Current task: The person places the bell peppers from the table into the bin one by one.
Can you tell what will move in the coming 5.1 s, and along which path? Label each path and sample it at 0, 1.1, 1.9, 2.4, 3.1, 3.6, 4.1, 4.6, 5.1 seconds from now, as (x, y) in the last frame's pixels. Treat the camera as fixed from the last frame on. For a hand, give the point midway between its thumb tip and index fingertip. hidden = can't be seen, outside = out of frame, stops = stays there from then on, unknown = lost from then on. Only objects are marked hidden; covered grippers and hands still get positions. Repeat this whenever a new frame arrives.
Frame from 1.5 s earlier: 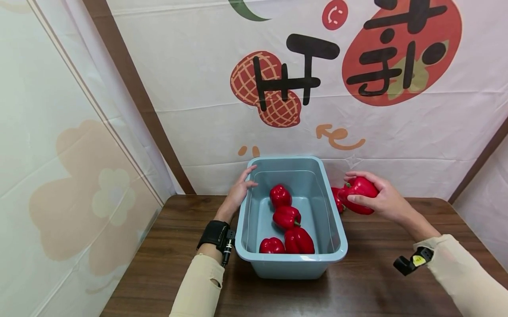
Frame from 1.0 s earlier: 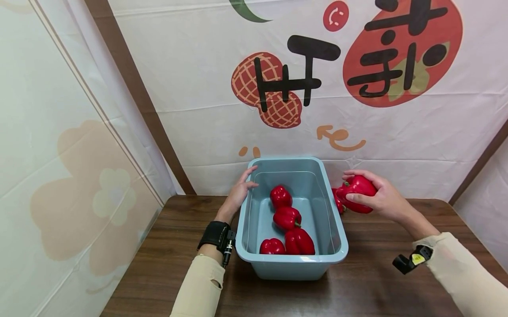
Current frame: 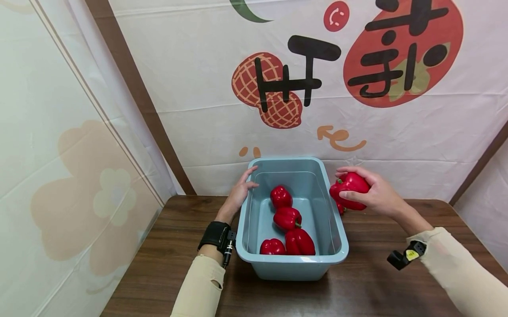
red bell pepper: (350, 191) (338, 190) (328, 193) (320, 195) (316, 197) (311, 201) (311, 203) stops
right hand: (329, 183) (317, 182) (308, 186) (300, 188) (295, 192) (289, 195) (288, 198) (287, 201) (284, 200)

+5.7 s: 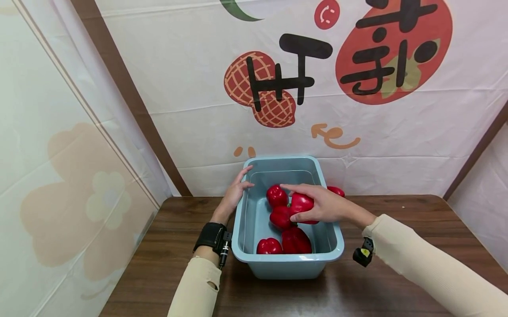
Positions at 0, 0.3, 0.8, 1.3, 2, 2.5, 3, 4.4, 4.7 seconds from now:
red bell pepper: (303, 208) (302, 209) (301, 211) (301, 212) (297, 230) stops
right hand: (278, 203) (277, 204) (276, 207) (277, 209) (277, 206) (283, 196) (315, 168) (323, 177) (321, 182)

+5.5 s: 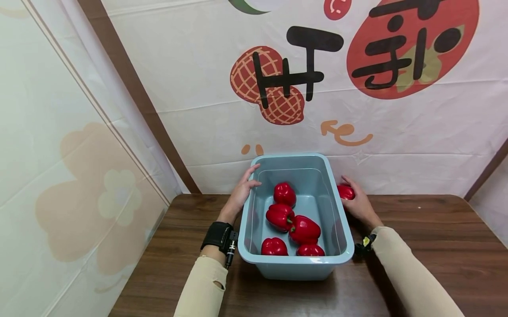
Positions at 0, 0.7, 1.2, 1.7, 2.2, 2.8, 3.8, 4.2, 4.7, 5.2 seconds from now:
red bell pepper: (345, 195) (348, 195) (349, 195) (349, 194) (352, 195) (353, 191) (354, 186) (354, 183) (357, 179) (362, 176)
right hand: (329, 186) (331, 188) (331, 188) (332, 186) (336, 185) (337, 181) (338, 173) (338, 170) (341, 166) (345, 162)

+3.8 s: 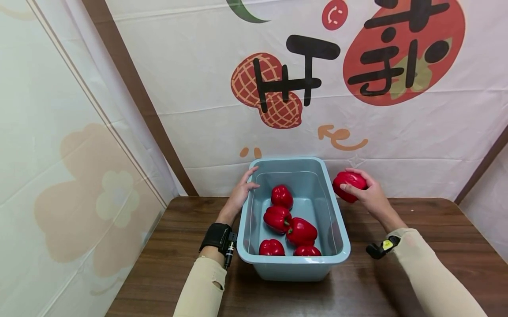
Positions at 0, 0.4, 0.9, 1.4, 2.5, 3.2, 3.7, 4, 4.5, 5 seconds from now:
red bell pepper: (349, 187) (350, 183) (352, 179) (356, 175) (354, 172) (352, 172) (350, 171) (349, 171) (345, 172) (340, 173)
right hand: (334, 176) (334, 173) (337, 169) (341, 165) (340, 162) (337, 162) (336, 161) (334, 162) (329, 163) (325, 164)

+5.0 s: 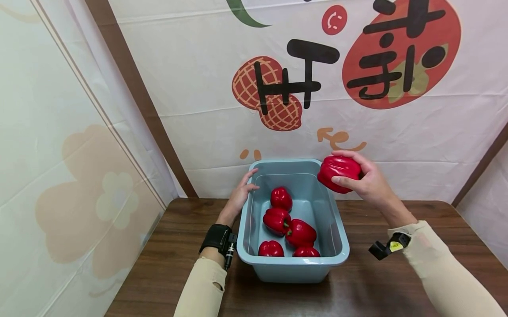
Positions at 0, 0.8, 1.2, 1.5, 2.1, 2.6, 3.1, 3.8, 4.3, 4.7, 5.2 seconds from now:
red bell pepper: (339, 174) (333, 176) (330, 177) (328, 178) (323, 182) (319, 189) (317, 193) (315, 197) (314, 199) stops
right hand: (324, 166) (318, 168) (315, 170) (312, 172) (307, 177) (302, 184) (300, 190) (299, 194) (297, 196) (295, 198) (294, 200)

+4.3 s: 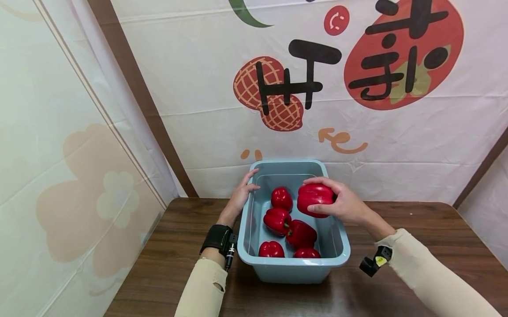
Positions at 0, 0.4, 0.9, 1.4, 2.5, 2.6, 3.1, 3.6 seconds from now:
red bell pepper: (316, 200) (315, 202) (315, 203) (313, 206) (311, 209) (311, 210) (308, 220) (308, 220)
right hand: (298, 197) (296, 199) (295, 201) (292, 204) stops

